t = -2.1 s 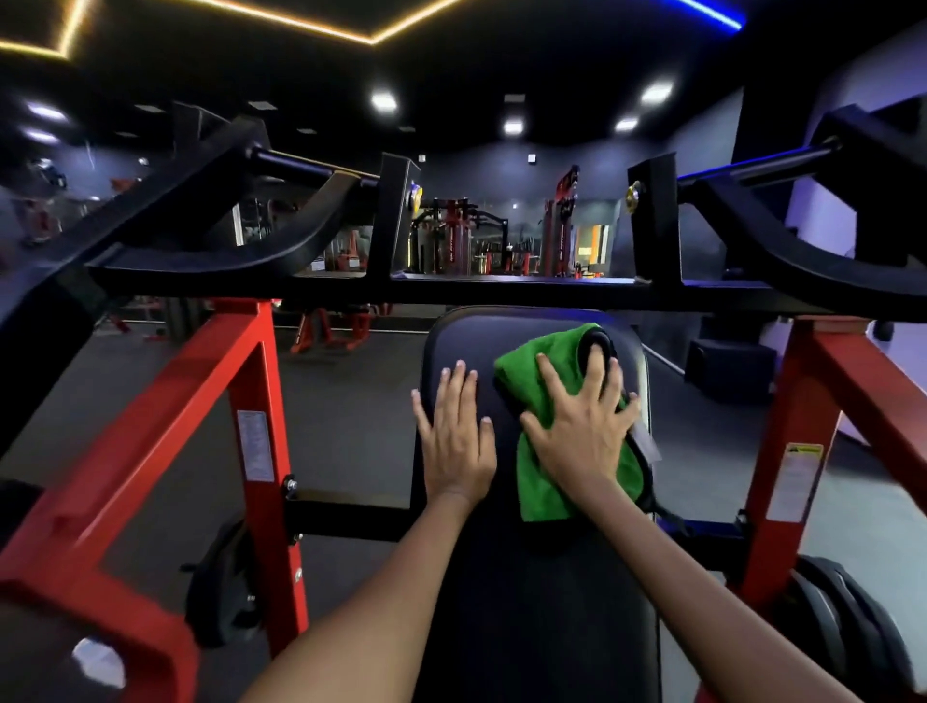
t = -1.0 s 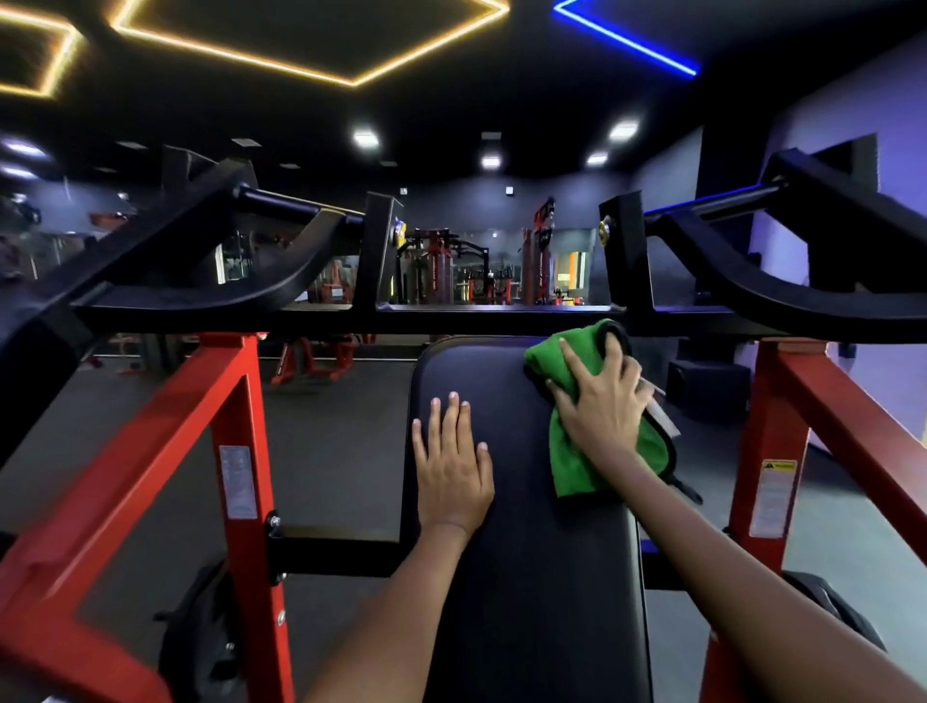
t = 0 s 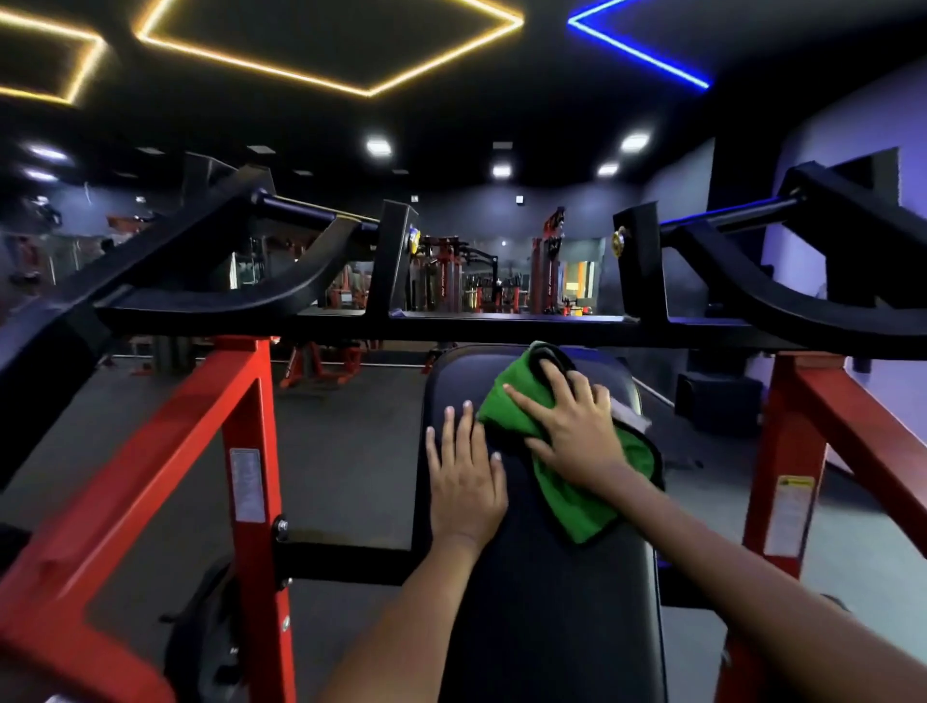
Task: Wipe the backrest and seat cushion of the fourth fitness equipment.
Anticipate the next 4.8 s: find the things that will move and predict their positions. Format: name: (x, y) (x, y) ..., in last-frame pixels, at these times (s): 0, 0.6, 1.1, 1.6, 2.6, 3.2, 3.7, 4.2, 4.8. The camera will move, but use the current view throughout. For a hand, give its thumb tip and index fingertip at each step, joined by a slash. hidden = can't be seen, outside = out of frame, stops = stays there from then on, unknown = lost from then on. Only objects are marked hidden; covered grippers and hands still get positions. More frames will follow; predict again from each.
green microfiber cloth with black trim: (568, 439) (610, 416) (591, 470) (557, 540) (508, 561) (544, 655) (586, 702) (620, 667) (618, 664)
left hand: (492, 452)/(476, 418) (493, 452)/(477, 417) (493, 455)/(476, 414) (476, 445)/(482, 414) (461, 436)/(481, 399) (503, 475)/(483, 407) (527, 490)/(479, 416) (539, 519)/(480, 422) (524, 511)/(486, 450)
right hand: (527, 451)/(512, 388) (567, 397)/(570, 344) (543, 459)/(546, 402) (515, 557)/(494, 481) (484, 613)/(447, 536) outside/(464, 632) outside/(507, 684) (604, 702)/(540, 629) (573, 659)/(577, 580)

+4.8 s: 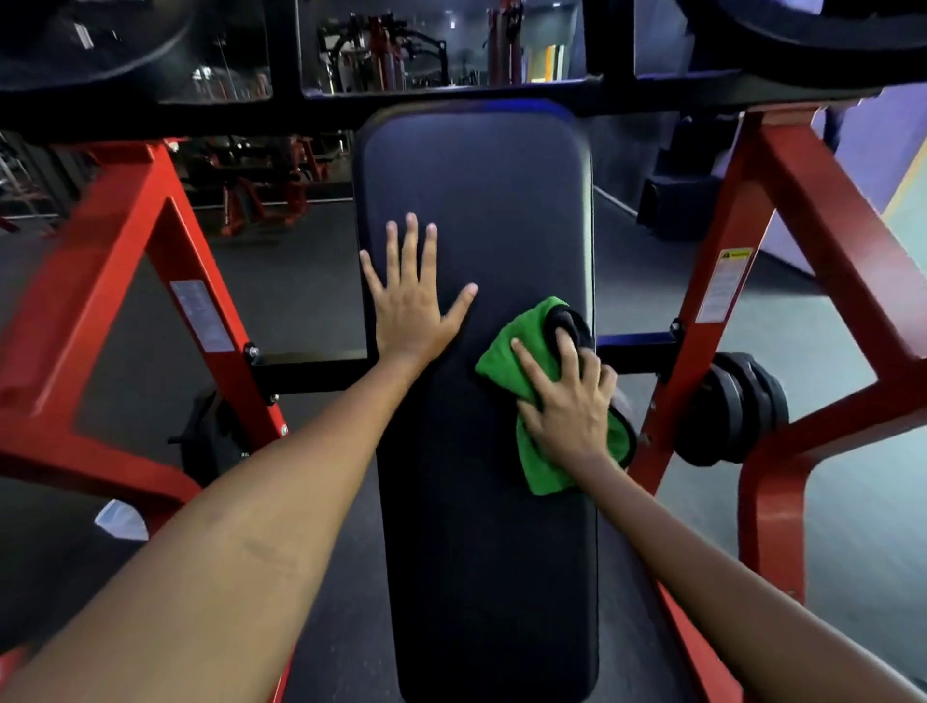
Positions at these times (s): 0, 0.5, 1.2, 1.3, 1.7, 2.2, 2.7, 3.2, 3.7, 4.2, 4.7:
green microfiber cloth with black trim: (556, 396) (519, 446) (545, 430) (507, 431) (486, 432) (463, 472) (457, 521) (529, 558) (563, 527) (574, 494) (574, 497)
left hand: (471, 284)/(428, 229) (464, 282)/(424, 231) (464, 281)/(423, 230) (466, 283)/(425, 230) (464, 284)/(425, 233) (464, 283)/(425, 233) (462, 283)/(424, 234) (457, 414)/(438, 368) (456, 412)/(437, 366) stops
right hand: (519, 400)/(522, 337) (490, 462)/(471, 400) (513, 439)/(505, 376) (475, 451)/(464, 386) (453, 448)/(448, 385) (444, 510)/(413, 449) (453, 566)/(408, 524) (522, 582)/(470, 546) (541, 549)/(501, 496) (549, 511)/(530, 447) (553, 510)/(535, 448)

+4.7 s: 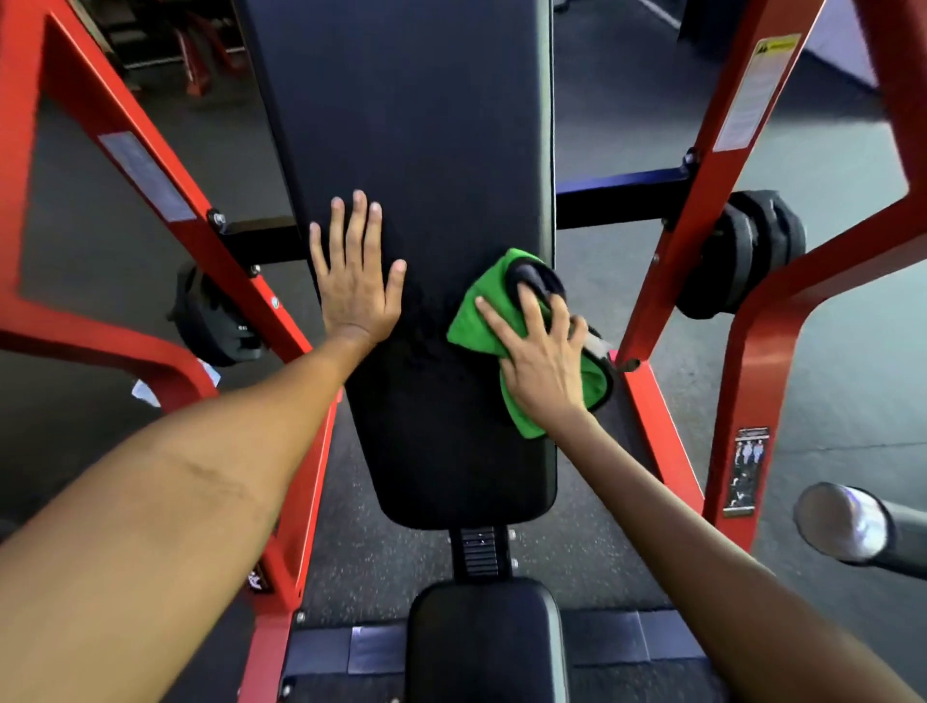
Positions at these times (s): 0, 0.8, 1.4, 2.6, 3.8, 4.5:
green microfiber cloth with black trim: (530, 341) (511, 367) (500, 399) (492, 443) (511, 480) (514, 495)
left hand: (398, 249)/(366, 198) (400, 256)/(371, 204) (412, 341)/(389, 293) (402, 441)/(395, 404) (395, 480)/(392, 441) (395, 491)/(366, 447)
right hand: (510, 355)/(488, 291) (486, 374)/(473, 314) (472, 401)/(448, 353) (453, 436)/(444, 403) (475, 476)/(467, 449) (472, 477)/(471, 448)

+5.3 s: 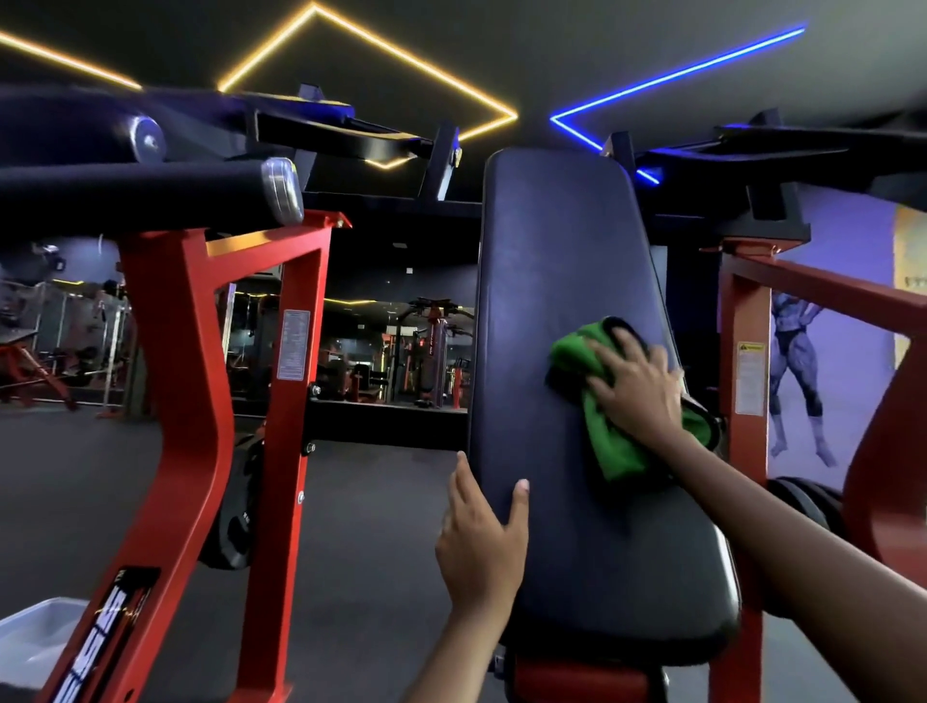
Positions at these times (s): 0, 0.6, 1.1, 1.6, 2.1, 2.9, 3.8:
green microfiber cloth with black trim: (629, 399) (557, 453) (638, 619) (678, 656) (675, 648) (554, 472) (512, 433)
left hand: (526, 486)/(457, 447) (513, 479)/(461, 453) (492, 482)/(458, 448) (490, 491)/(456, 455) (490, 491)/(457, 457) (517, 593)/(458, 552) (527, 519)/(462, 494)
right hand: (586, 371)/(590, 332) (508, 453)/(483, 408) (586, 626)/(549, 560) (633, 652)/(574, 622) (627, 669)/(569, 619) (509, 475)/(476, 433) (466, 471)/(446, 434)

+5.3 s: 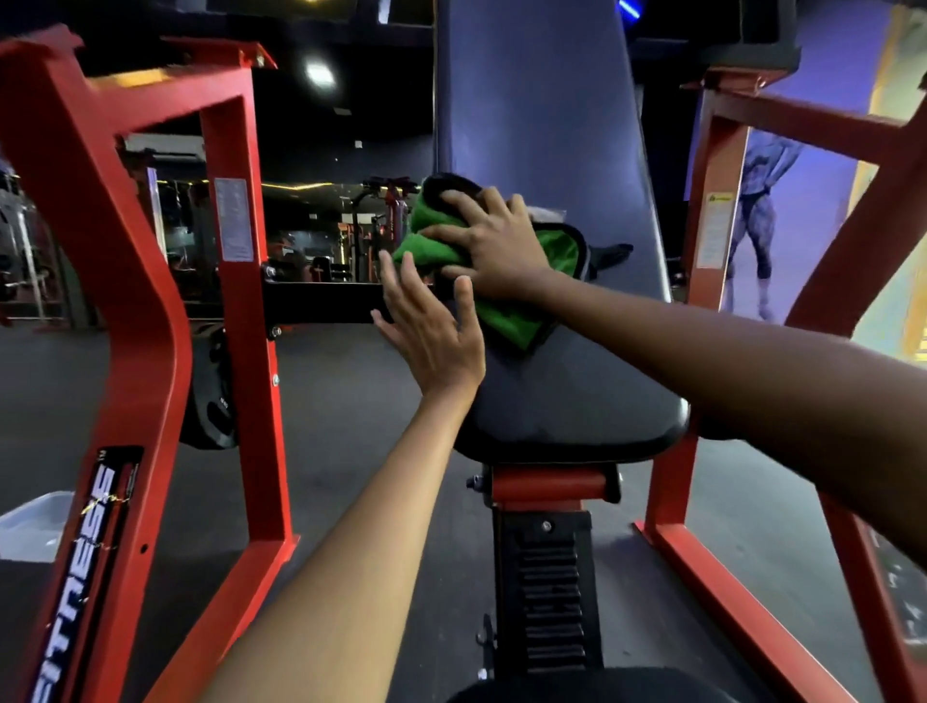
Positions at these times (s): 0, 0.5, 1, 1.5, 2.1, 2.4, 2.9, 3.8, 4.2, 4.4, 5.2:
green microfiber cloth with black trim: (492, 262) (623, 342) (664, 407) (693, 449) (690, 390) (688, 372) (675, 369) (667, 461) (618, 468) (686, 484) outside
left hand: (459, 269)/(410, 255) (497, 278)/(451, 258) (572, 373)/(542, 313) (636, 321)/(598, 274) (648, 318)/(629, 277) (647, 317)/(629, 278) (647, 320)/(628, 280) (546, 347)/(541, 317) (546, 350)/(540, 323) (551, 375)/(538, 339) (497, 694)/(504, 664)
right hand: (439, 263)/(428, 223) (574, 330)/(569, 281) (619, 376)/(636, 330) (676, 413)/(679, 360) (687, 334)/(674, 296) (689, 323)/(684, 285) (681, 323)/(673, 294) (644, 472)/(606, 468) (591, 466)/(548, 463) (647, 466)/(603, 447) outside/(531, 677)

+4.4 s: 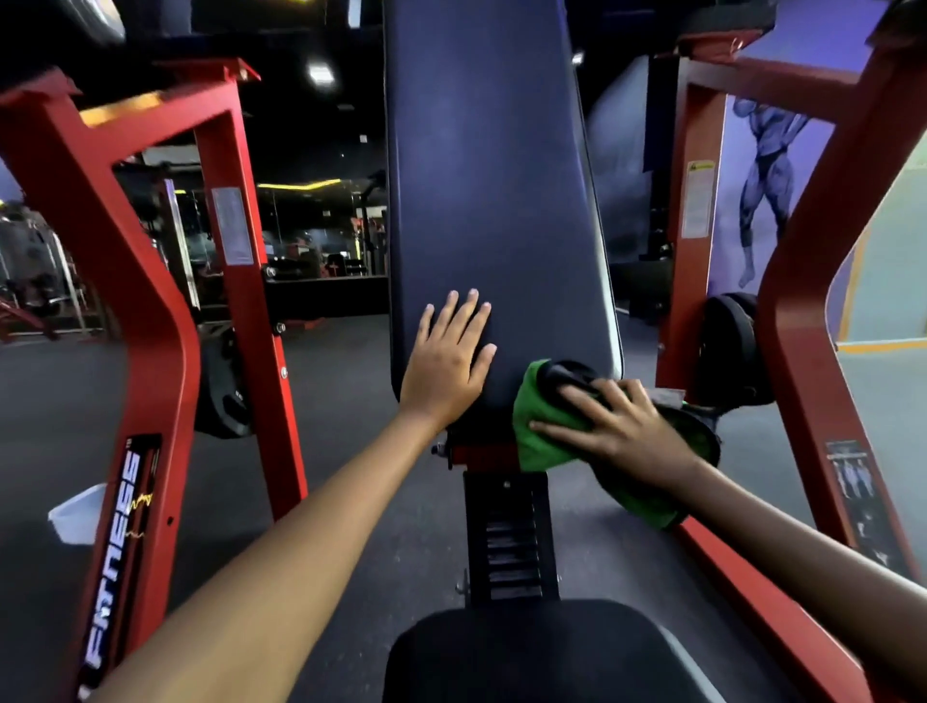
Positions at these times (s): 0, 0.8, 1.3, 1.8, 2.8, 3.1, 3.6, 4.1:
green microfiber cloth with black trim: (610, 438) (564, 655) (602, 676) outside outside hidden hidden hidden
left hand: (491, 349)/(483, 317) (443, 618)/(457, 598) (460, 684)/(448, 625) outside unknown
right hand: (579, 425)/(537, 410) (481, 646)/(474, 605) (513, 676)/(493, 603) outside outside unknown

